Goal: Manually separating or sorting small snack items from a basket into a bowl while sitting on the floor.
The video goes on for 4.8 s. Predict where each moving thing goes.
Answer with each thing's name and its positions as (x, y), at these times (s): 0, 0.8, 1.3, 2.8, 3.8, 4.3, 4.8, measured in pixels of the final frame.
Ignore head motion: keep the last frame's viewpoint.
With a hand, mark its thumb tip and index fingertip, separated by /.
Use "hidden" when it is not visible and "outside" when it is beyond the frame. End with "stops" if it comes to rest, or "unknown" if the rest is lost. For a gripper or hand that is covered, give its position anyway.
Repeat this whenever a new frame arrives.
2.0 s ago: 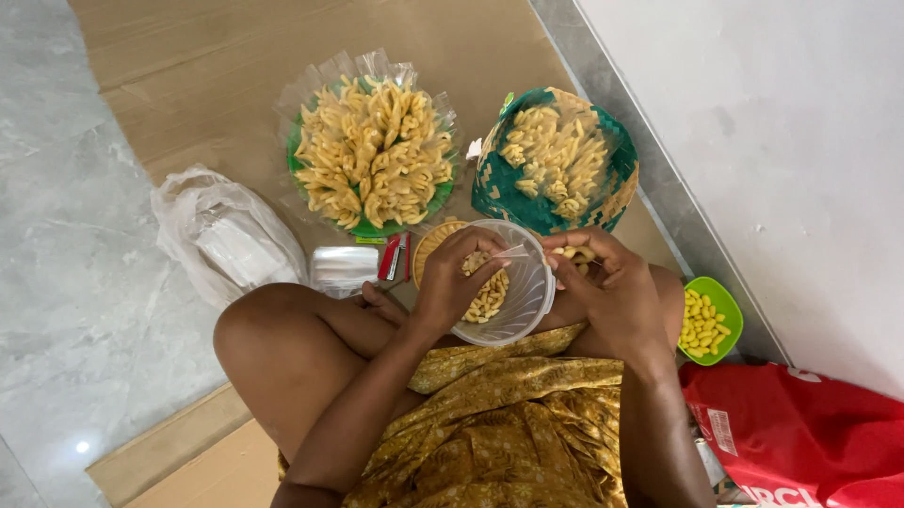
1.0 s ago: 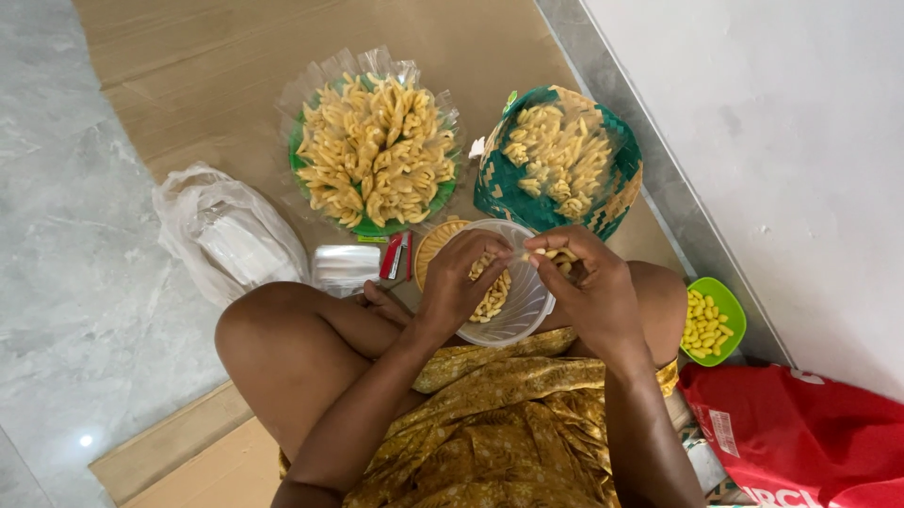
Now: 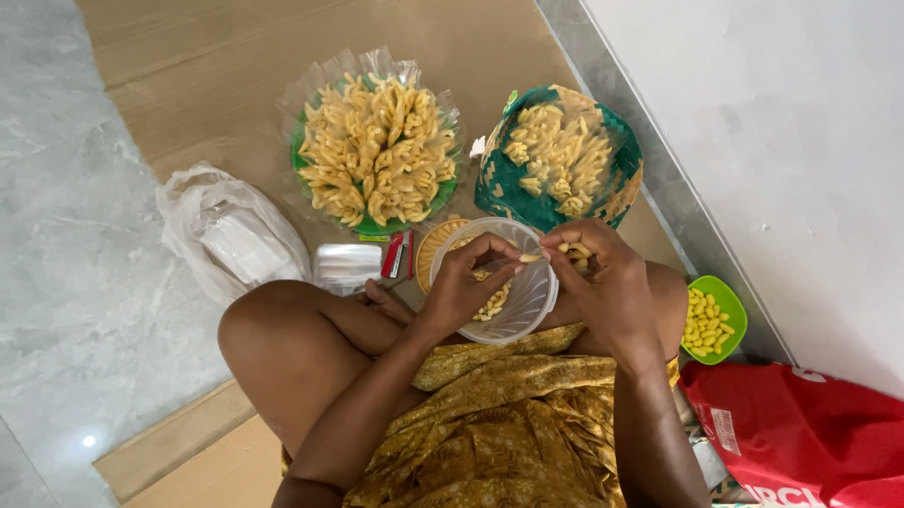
handful of yellow snack sticks: (571, 253) (583, 262) (556, 281) (564, 254) (562, 267) (558, 263) (562, 259)
left hand: (518, 269)/(517, 259) (518, 279)/(515, 266) stops
right hand: (547, 251)/(546, 240) (564, 258)/(556, 235) (548, 288)/(531, 264) (546, 258)/(545, 230) (548, 273)/(540, 239) (545, 268)/(539, 224) (546, 264)/(553, 229)

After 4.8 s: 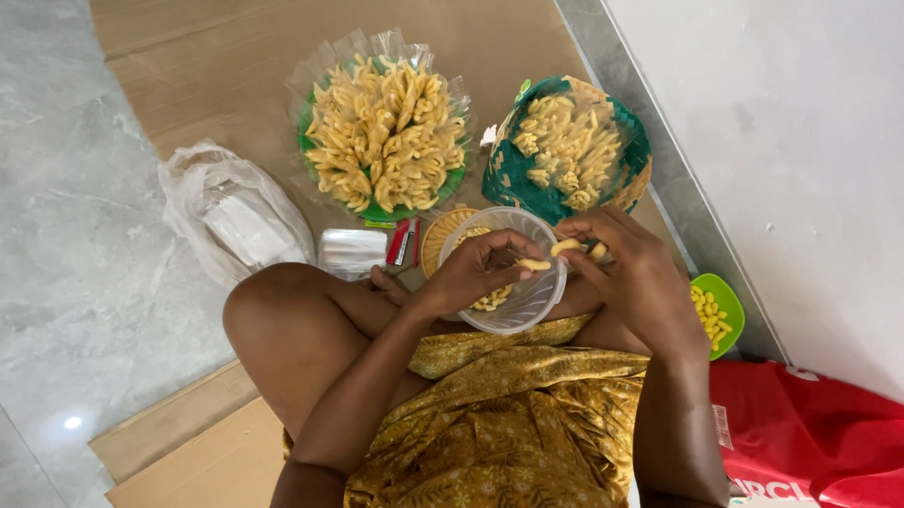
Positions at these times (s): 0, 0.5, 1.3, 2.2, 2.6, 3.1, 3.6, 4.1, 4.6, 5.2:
small clear plastic bag: (534, 261) (531, 261) (525, 267) (530, 259) (532, 251) (525, 249) (526, 238) (525, 237) (520, 239) (514, 236)
handful of yellow snack sticks: (576, 248) (560, 244) (527, 269) (525, 262) (527, 259) (524, 258) (525, 245) (525, 243) (518, 241) (509, 236)
left hand: (529, 276)/(540, 256) (526, 275)/(537, 254) (529, 277)/(539, 250) (524, 276)/(535, 247) (516, 263)/(530, 232) (517, 249)/(520, 206) (513, 237)/(515, 206) (516, 241)/(507, 191) (521, 249)/(517, 200) (521, 246)/(521, 214)
right hand: (559, 253)/(568, 218) (547, 252)/(548, 226) (557, 291)/(533, 266) (570, 272)/(561, 236) (561, 268)/(552, 255) (550, 267)/(540, 254) (558, 259)/(553, 237) (559, 255)/(557, 239) (543, 255)/(530, 230) (544, 249)/(525, 230)

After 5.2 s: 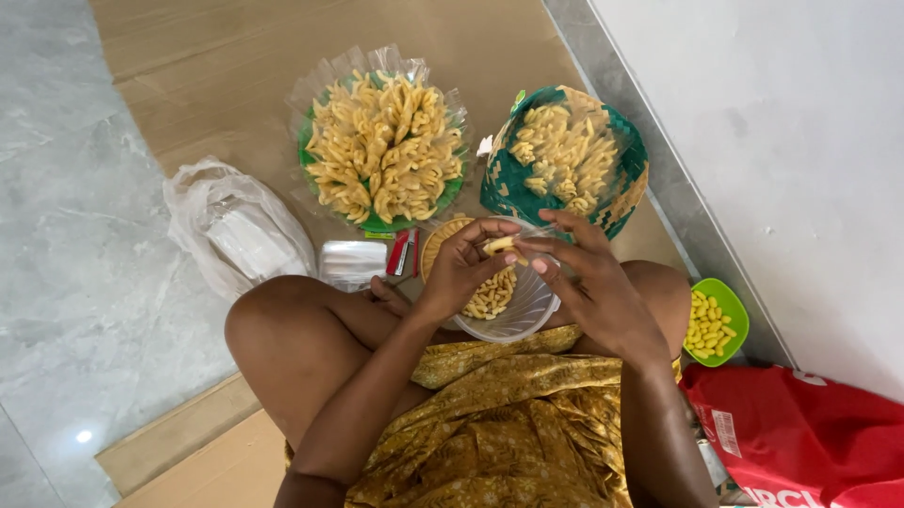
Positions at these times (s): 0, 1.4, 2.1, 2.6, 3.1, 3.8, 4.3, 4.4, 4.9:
small clear plastic bag: (508, 247) (475, 227) (500, 245) (511, 247) (518, 248) (507, 242) (509, 251) (517, 252) (534, 232)
handful of yellow snack sticks: (503, 247) (471, 229) (492, 247) (502, 251) hidden hidden hidden hidden hidden
few yellow snack sticks: hidden hidden (576, 247) (573, 241) (541, 231) hidden hidden hidden hidden
left hand: (516, 256)/(515, 224) (446, 208)/(463, 212) (473, 223)/(490, 223) (482, 226)/(504, 227) (496, 235)/(515, 233) (505, 245)/(514, 225) (513, 252)/(521, 240) (512, 245)/(525, 232) (511, 250)/(502, 205)
right hand: (538, 260)/(518, 241) (476, 310)/(465, 302) (553, 251)/(544, 238) (550, 249)/(540, 227) (554, 226)/(536, 209) (543, 264)/(531, 235) (536, 271)/(519, 262) (540, 260)/(520, 252) (572, 248)/(571, 234)

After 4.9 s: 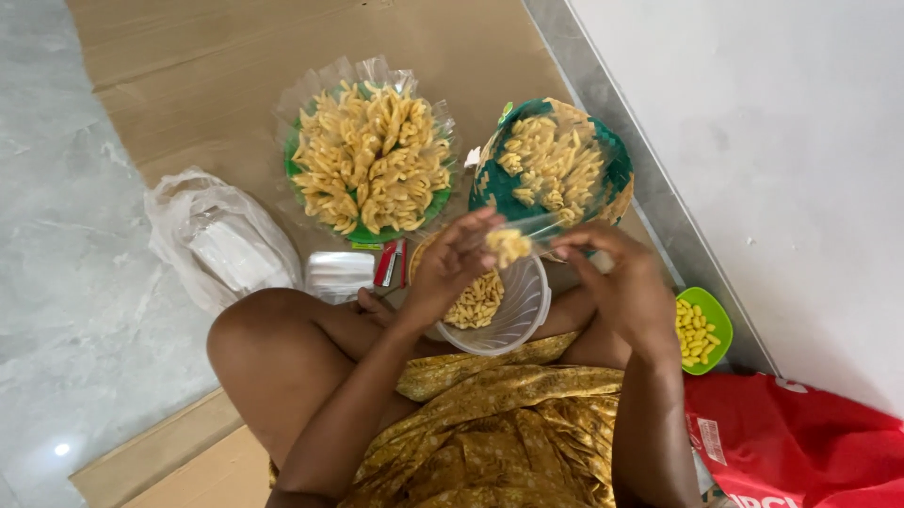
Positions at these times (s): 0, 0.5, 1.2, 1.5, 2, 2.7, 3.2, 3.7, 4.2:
small clear plastic bag: (523, 240) (589, 227) (562, 209) (567, 206) (568, 218) stops
small clear plastic bag: hidden hidden hidden hidden hidden hidden hidden (355, 260) (432, 247)
left hand: (499, 259)/(490, 214) (384, 201)/(381, 189) (397, 201)/(391, 189) (398, 203)/(393, 190) (340, 268)/(333, 261) (334, 250)/(336, 250) (329, 256)/(338, 262) (352, 254)/(354, 261) (436, 244)/(435, 239)
right hand: (559, 256)/(557, 243) (620, 234)/(615, 227) (569, 209)/(565, 204) (577, 211)/(580, 197) (668, 257)/(678, 228) (655, 264)/(667, 239) (649, 262)/(660, 236) (647, 261)/(656, 238) (643, 260)/(641, 236)

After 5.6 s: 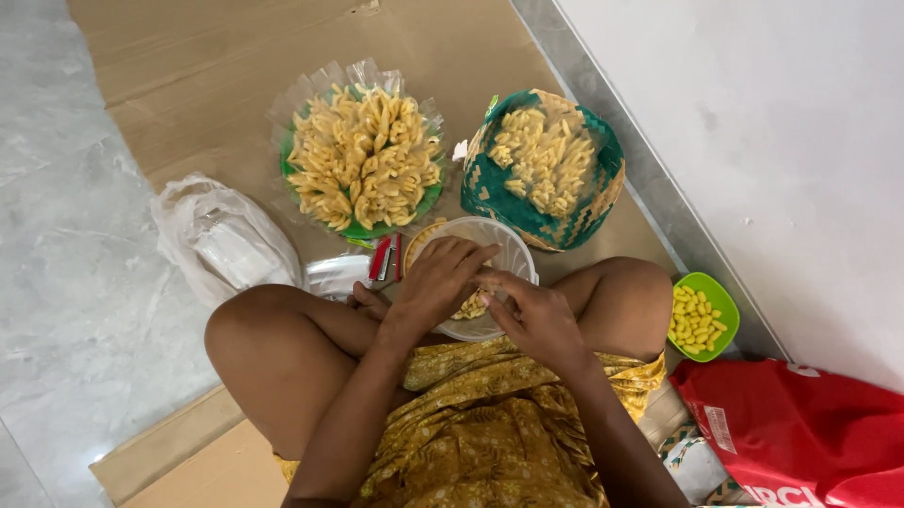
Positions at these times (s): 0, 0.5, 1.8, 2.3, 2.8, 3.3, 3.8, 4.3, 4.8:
small clear plastic bag: (480, 274) (476, 274) (468, 265) (464, 260) (464, 253) (452, 245) stops
handful of yellow snack sticks: hidden hidden hidden hidden hidden hidden hidden (462, 298) (503, 268)
left hand: (479, 277)/(497, 246) (475, 275)/(493, 244) (466, 272)/(482, 241) (465, 268)/(475, 234) (463, 262)/(469, 231) (463, 255)/(457, 218) stops
right hand: (486, 298)/(482, 276) (481, 307)/(472, 301) (488, 292)/(471, 284) (475, 279)/(454, 269) (501, 282)/(475, 252) (495, 272)/(479, 265) (467, 309)/(477, 290) (460, 308)/(460, 288) (498, 277)/(488, 262)

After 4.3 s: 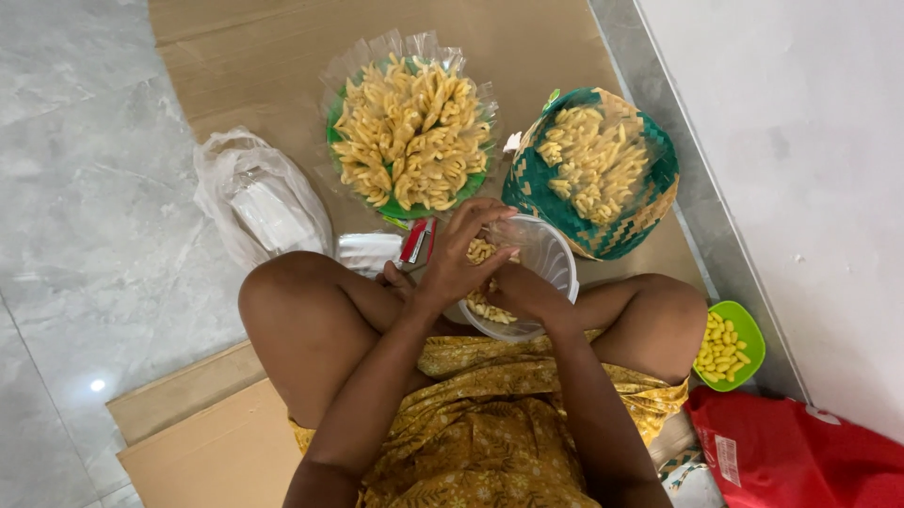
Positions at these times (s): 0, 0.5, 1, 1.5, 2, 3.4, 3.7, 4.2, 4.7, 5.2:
small clear plastic bag: (501, 233) (507, 237) (530, 254) (530, 255) (531, 257) (542, 258) (536, 258) (526, 256) (518, 242) (486, 235)
handful of yellow snack sticks: (494, 286) (551, 263) (601, 253) (567, 250) (572, 254) (543, 257) (530, 256) (522, 254) (513, 240) (481, 234)
left hand: (515, 245)/(514, 207) (515, 248)/(516, 210) (527, 275)/(534, 230) (529, 278)/(535, 235) (529, 281)/(534, 235) (533, 283)/(544, 238) (531, 279)/(543, 233) (526, 268)/(528, 236) (512, 253)/(510, 219) (491, 231)/(489, 216)
right hand: (493, 297)/(492, 277) (545, 272)/(536, 255) (589, 265)/(590, 248) (558, 256)/(564, 244) (560, 270)/(562, 249) (581, 274)/(573, 253) (574, 291)/(561, 257) (571, 289)/(553, 256) (590, 270)/(589, 249) (489, 313)/(485, 291)

